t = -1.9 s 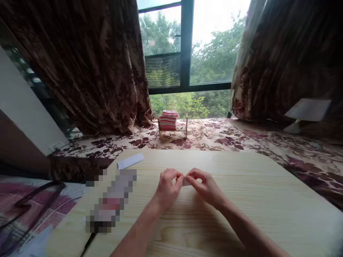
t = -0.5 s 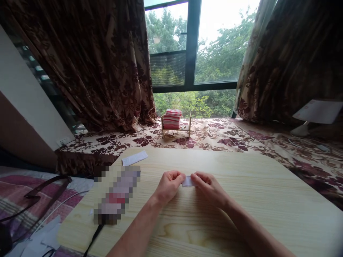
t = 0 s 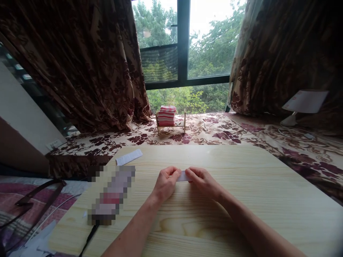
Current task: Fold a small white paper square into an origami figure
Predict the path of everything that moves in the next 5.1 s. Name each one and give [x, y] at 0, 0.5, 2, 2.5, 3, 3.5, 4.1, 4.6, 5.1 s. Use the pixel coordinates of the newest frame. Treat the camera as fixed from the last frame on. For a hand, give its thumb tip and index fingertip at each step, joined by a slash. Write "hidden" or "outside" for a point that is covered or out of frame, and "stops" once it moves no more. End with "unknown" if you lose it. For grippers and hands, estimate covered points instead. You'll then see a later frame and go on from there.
small white origami paper: [183, 176] [183, 174] [183, 175] [183, 177] [179, 171] [186, 168] [182, 167] [184, 172] [183, 169]
left hand: [182, 170]/[181, 178] [180, 169]/[180, 179] [179, 171]/[182, 176] [179, 173]/[182, 180] [175, 169]/[178, 176] [182, 171]/[184, 177] [177, 171]/[178, 178] [183, 174]/[182, 181] [179, 170]/[180, 178]
right hand: [185, 170]/[191, 181] [188, 169]/[195, 180] [183, 170]/[183, 175] [184, 172]/[183, 177] [189, 164]/[188, 169] [185, 169]/[185, 174] [190, 168]/[190, 174] [187, 166]/[186, 169] [187, 165]/[186, 169]

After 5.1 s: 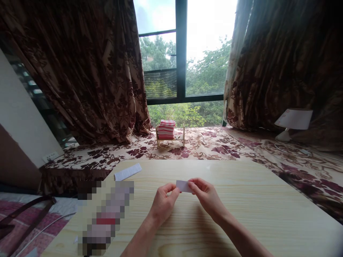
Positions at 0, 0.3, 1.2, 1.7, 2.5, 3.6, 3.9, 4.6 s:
left hand: [180, 187]/[181, 195] [179, 188]/[178, 197] [179, 188]/[176, 197] [179, 188]/[179, 196] [178, 190]/[179, 197] [180, 188]/[184, 188] [184, 192]/[186, 183] [184, 190]/[185, 187]
right hand: [188, 182]/[187, 185] [187, 184]/[186, 187] [187, 185]/[185, 189] [187, 184]/[185, 188] [190, 182]/[186, 186] [185, 188]/[184, 192] [190, 180]/[186, 189] [185, 189]/[184, 191]

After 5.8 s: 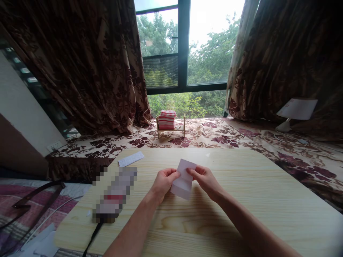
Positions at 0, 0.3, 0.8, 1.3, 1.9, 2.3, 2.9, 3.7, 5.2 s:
small white origami paper: [183, 179] [183, 180] [185, 185] [184, 187] [184, 189] [184, 188] [182, 188] [180, 186] [181, 186]
left hand: [182, 172]/[183, 175] [181, 172]/[183, 177] [186, 178]/[187, 182] [186, 179]/[187, 183] [183, 177]/[184, 183] [186, 180]/[188, 185] [182, 177]/[183, 184] [180, 174]/[183, 179] [180, 180]/[185, 179]
right hand: [187, 169]/[185, 172] [188, 167]/[187, 171] [187, 171]/[186, 170] [187, 174]/[185, 171] [186, 174]/[183, 174] [187, 172]/[186, 172] [188, 173]/[185, 175] [190, 175]/[183, 178] [191, 175]/[185, 179]

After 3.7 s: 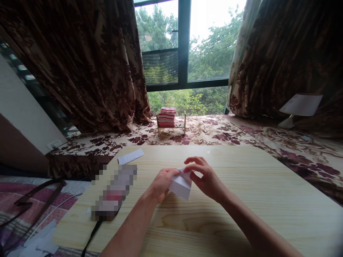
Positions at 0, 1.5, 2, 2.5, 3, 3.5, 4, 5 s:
small white origami paper: [181, 183] [182, 183] [182, 185] [181, 170] [186, 172] [187, 172] stops
left hand: [181, 171]/[184, 176] [181, 177]/[186, 176] [184, 169]/[186, 177] [180, 163]/[183, 161] [185, 168]/[188, 167] [185, 170]/[188, 168] [183, 168]/[188, 169] [183, 167]/[186, 167]
right hand: [191, 172]/[184, 175] [192, 172]/[186, 176] [192, 172]/[185, 178] [190, 161]/[188, 163] [188, 163]/[188, 168] [188, 163]/[188, 168] [188, 163]/[188, 168] [190, 160]/[186, 167]

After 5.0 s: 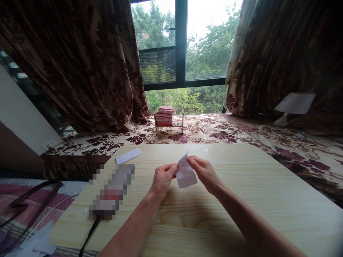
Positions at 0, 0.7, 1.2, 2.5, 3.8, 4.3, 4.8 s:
left hand: [180, 165]/[183, 165] [181, 166]/[184, 169] [181, 165]/[184, 168] [180, 167]/[185, 171] [81, 194]/[101, 182] [79, 219]/[104, 204] [123, 192]/[137, 179]
right hand: [187, 158]/[182, 165] [198, 150]/[188, 152] [185, 163]/[183, 166] [186, 163]/[187, 168] unknown

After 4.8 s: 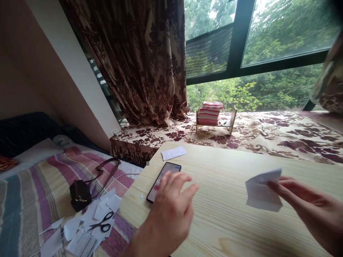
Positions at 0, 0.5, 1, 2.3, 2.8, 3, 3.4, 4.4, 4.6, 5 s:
small white origami paper: hidden [278, 188] [278, 187] [292, 192] [285, 188] [286, 186] [289, 191] [287, 201] [285, 200] [281, 186]
left hand: [188, 197]/[203, 187] [257, 169]/[265, 177] [266, 169]/[271, 182] [282, 179]/[286, 189] [284, 180]/[282, 194] [283, 180]/[283, 195] [277, 183]/[281, 196] [285, 186]/[290, 198] [286, 188]/[290, 198] [276, 175]/[276, 180]

